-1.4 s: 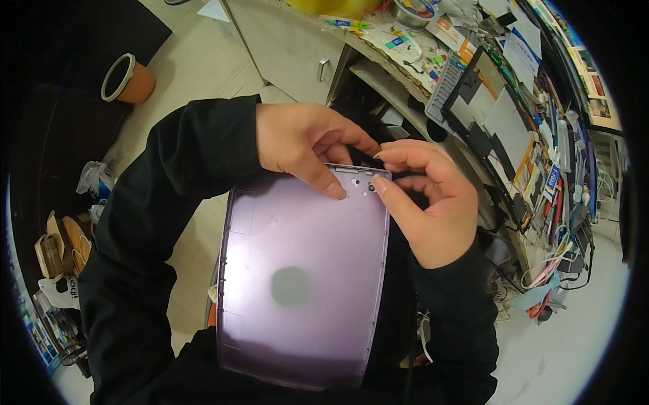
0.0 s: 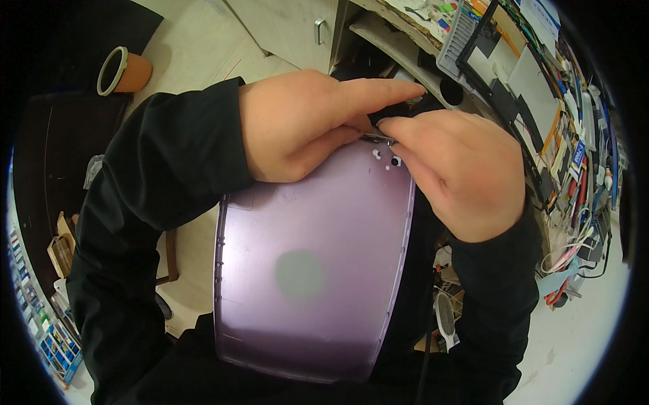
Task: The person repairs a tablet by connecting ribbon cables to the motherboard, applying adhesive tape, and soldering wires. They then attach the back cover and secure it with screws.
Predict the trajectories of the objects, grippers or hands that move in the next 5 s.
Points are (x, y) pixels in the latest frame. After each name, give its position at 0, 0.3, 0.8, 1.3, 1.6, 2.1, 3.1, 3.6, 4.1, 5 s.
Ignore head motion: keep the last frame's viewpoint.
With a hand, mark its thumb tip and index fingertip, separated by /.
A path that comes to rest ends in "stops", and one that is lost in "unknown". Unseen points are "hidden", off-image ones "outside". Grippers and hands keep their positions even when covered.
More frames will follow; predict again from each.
left hand: (347, 123)/(428, 82) (341, 128)/(422, 79) (346, 123)/(422, 84) (353, 124)/(432, 85) (356, 121)/(431, 85) (358, 132)/(413, 99) (345, 125)/(378, 99) (353, 134)/(367, 128) (351, 135)/(351, 133) (356, 136)/(358, 129)
right hand: (411, 147)/(396, 123) (412, 148)/(395, 125) (414, 144)/(402, 123) (417, 137)/(406, 120) (416, 144)/(406, 123) (414, 143)/(398, 124) (407, 149)/(389, 132) (413, 140)/(405, 120) (404, 161)/(402, 139) (398, 154)/(395, 138)

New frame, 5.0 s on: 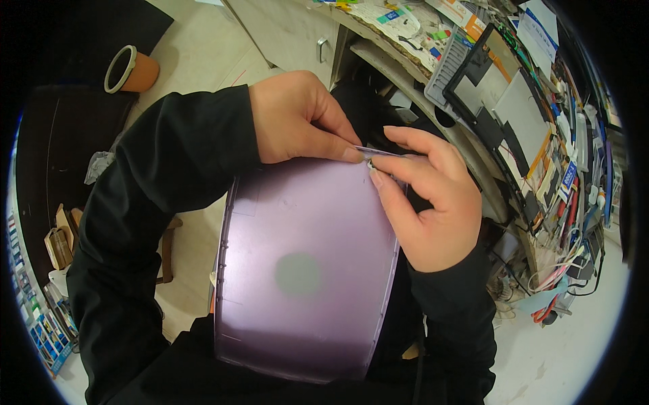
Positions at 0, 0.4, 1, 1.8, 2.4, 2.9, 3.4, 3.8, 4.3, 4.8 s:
purple tablet back cover: (303, 263) (302, 264) (301, 264) (302, 267) (303, 266) (305, 267) (308, 269) (306, 266) (295, 223) (246, 162)
left hand: (347, 159)/(350, 152) (354, 159)/(347, 152) (341, 153)/(348, 151) (330, 151)/(352, 148) (334, 154)/(356, 152) (342, 149)/(360, 147) (344, 147)/(362, 147) (343, 146)/(356, 144) (252, 131)/(264, 128) (195, 138)/(209, 133)
right hand: (384, 178)/(382, 163) (381, 163)/(387, 156) (390, 165)/(392, 155) (396, 185)/(393, 157) (397, 193)/(394, 162) (400, 188)/(391, 147) (406, 164)/(403, 141) (403, 159)/(408, 140) (431, 231)/(420, 202) (421, 180)/(479, 115)

